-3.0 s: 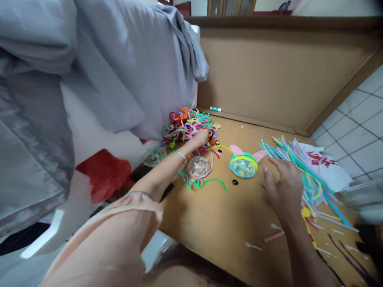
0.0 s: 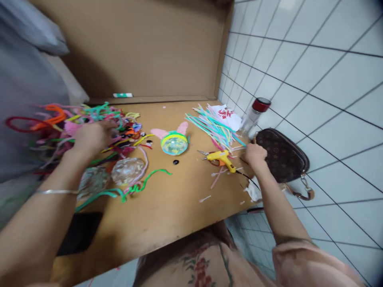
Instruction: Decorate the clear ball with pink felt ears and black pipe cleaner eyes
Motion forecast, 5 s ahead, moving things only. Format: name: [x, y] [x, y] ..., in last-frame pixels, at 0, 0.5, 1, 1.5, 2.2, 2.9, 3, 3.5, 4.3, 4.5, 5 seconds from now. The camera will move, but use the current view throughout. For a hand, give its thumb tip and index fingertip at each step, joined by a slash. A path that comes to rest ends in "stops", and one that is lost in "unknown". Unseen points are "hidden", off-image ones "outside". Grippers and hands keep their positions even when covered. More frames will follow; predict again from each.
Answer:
black pipe cleaner: hidden hidden [238, 147] [192, 171] [179, 168] [178, 167] [179, 167] [178, 169] [175, 167] [174, 167] [178, 169]
left hand: [110, 130]/[113, 125] [160, 142]/[169, 138] [196, 161]/[202, 159] [196, 176]/[196, 172] [180, 169]/[182, 167] [179, 169]/[182, 165] [179, 169]/[181, 165] [181, 173]/[178, 173] [176, 171]/[174, 179] [175, 171]/[174, 179] [176, 175]/[175, 183]
right hand: [250, 152]/[249, 151] [252, 151]/[253, 148] [236, 150]/[240, 148] [197, 176]/[194, 178] [180, 168]/[182, 170] [178, 163]/[182, 168] [179, 163]/[182, 168] [179, 165]/[182, 169] [176, 168]/[177, 170] [176, 169]/[174, 168] [180, 171]/[178, 174]

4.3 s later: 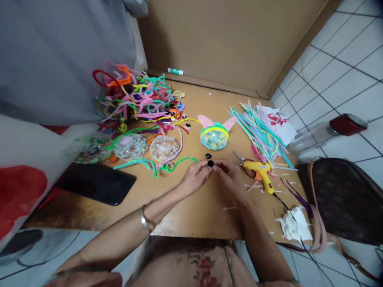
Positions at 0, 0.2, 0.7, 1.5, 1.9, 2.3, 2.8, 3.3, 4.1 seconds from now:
black pipe cleaner: [211, 163] [210, 163] [212, 167] [218, 168] [224, 174] [233, 212] [222, 213] [218, 196] [229, 174]
left hand: [210, 168]/[206, 176] [209, 168]/[205, 176] [209, 173]/[205, 180] [210, 176]/[203, 180] [217, 184]/[210, 187] [215, 223]/[205, 228] [226, 224]/[220, 218] [220, 186]/[216, 189] [206, 162]/[207, 171]
right hand: [213, 166]/[211, 167] [212, 166]/[209, 164] [214, 170]/[212, 172] [223, 166]/[224, 169] [230, 171]/[230, 171] [250, 192]/[253, 211] [220, 203]/[223, 212] [224, 187]/[225, 188] [241, 174]/[242, 172]

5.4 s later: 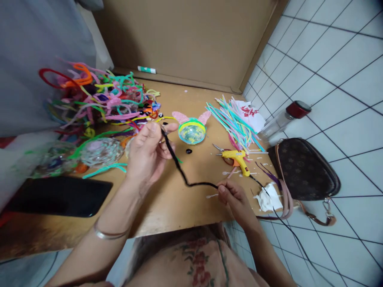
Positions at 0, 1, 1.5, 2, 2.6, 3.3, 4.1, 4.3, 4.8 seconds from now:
black pipe cleaner: [184, 179] [197, 191] [192, 235] [191, 221] [190, 210] [185, 215] [185, 205] [188, 198] [185, 205]
yellow hot glue gun: [237, 159] [236, 156] [235, 144] [232, 146] stops
red-handled scissors: [225, 156] [225, 156] [225, 156] [225, 156] [225, 155] [217, 170] [202, 156] [200, 147] [200, 156]
small black and white craft eye: hidden hidden [214, 205] [209, 179] [199, 166] [206, 172] [203, 165] [199, 157] [188, 147]
left hand: [155, 117]/[155, 131] [196, 162]/[186, 175] [223, 196]/[210, 204] [212, 176]/[204, 181] [203, 164]/[196, 168] [206, 180]/[202, 175] [205, 170]/[200, 170] [200, 161]/[197, 167] [189, 150]/[190, 157]
right hand: [221, 186]/[219, 193] [235, 167]/[242, 158] [241, 153]/[242, 146] [232, 162]/[226, 157] [232, 159]/[227, 151] [217, 173]/[219, 159] [202, 166]/[207, 151] [199, 156]/[203, 144] [201, 163]/[200, 155]

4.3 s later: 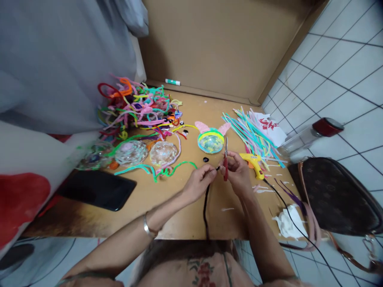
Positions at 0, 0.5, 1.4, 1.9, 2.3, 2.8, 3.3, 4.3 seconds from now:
black pipe cleaner: [205, 209] [202, 216] [191, 226] [195, 223] [196, 225] [212, 209] [211, 209] [214, 207]
red-handled scissors: [226, 160] [226, 171] [223, 175] [234, 168] [229, 171] [221, 177] stops
small black and white craft eye: [218, 168] [208, 157] [211, 164] [212, 163] [211, 160] [213, 166] stops
left hand: [219, 172]/[214, 178] [210, 160]/[209, 167] [210, 168]/[205, 175] [213, 166]/[209, 172] [213, 164]/[212, 170] [210, 170]/[210, 172] [210, 169]/[212, 171] [215, 169]/[212, 168]
right hand: [217, 167]/[222, 155] [220, 175]/[218, 166] [227, 172]/[211, 178] [228, 171]/[224, 165] [222, 172]/[220, 164] [221, 181]/[221, 172] [224, 178]/[223, 173] [225, 179]/[223, 175]

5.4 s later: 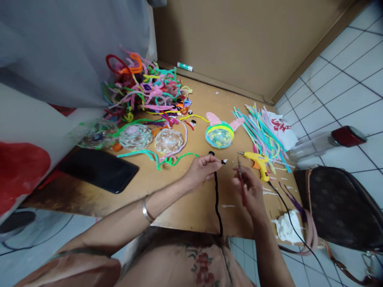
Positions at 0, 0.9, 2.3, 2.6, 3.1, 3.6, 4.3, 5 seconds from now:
black pipe cleaner: [217, 203] [214, 208] [200, 210] [203, 209] [202, 205] [206, 207] [208, 205] [209, 205]
red-handled scissors: hidden [232, 180] [236, 173] [232, 173] [224, 164] [237, 166] [231, 168] [235, 168]
small black and white craft eye: [224, 161] [226, 167] [224, 170] [224, 171] [218, 162] hidden hidden [221, 166]
left hand: [225, 165]/[218, 166] [226, 169]/[221, 170] [228, 170]/[221, 175] [222, 172]/[221, 176] [224, 164]/[216, 168] [222, 161]/[221, 160] [214, 169]/[221, 161] [219, 166]/[216, 173]

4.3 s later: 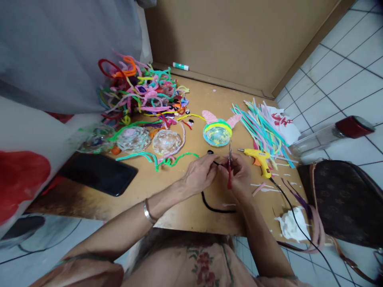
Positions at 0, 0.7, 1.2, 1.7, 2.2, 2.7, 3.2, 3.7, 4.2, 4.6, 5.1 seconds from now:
black pipe cleaner: [207, 205] [208, 204] [212, 198] [210, 191] [211, 192] [210, 190] [210, 188] stops
red-handled scissors: [230, 166] [234, 166] [231, 165] [220, 163] [221, 165] [225, 171] [222, 166] [222, 165] [223, 171] [224, 167] [222, 167]
small black and white craft eye: hidden [219, 164] [216, 157] [214, 154] [215, 156] [215, 155] [216, 157] stops
left hand: [213, 168]/[219, 159] [217, 165]/[214, 172] [218, 157]/[215, 162] [213, 156]/[215, 160] [213, 157]/[216, 160] [215, 156]/[215, 162] [215, 159]/[216, 160] [216, 163]/[219, 164] [219, 164]/[216, 165] [218, 160]/[216, 161] [217, 162]/[216, 161]
right hand: [217, 166]/[223, 158] [221, 167]/[228, 162] [224, 163]/[228, 157] [223, 167]/[219, 160] [225, 166]/[219, 163] [213, 172]/[212, 174] [222, 167]/[219, 162] [223, 169]/[219, 165] [221, 172]/[216, 171] [221, 168]/[218, 164] [225, 170]/[219, 166]

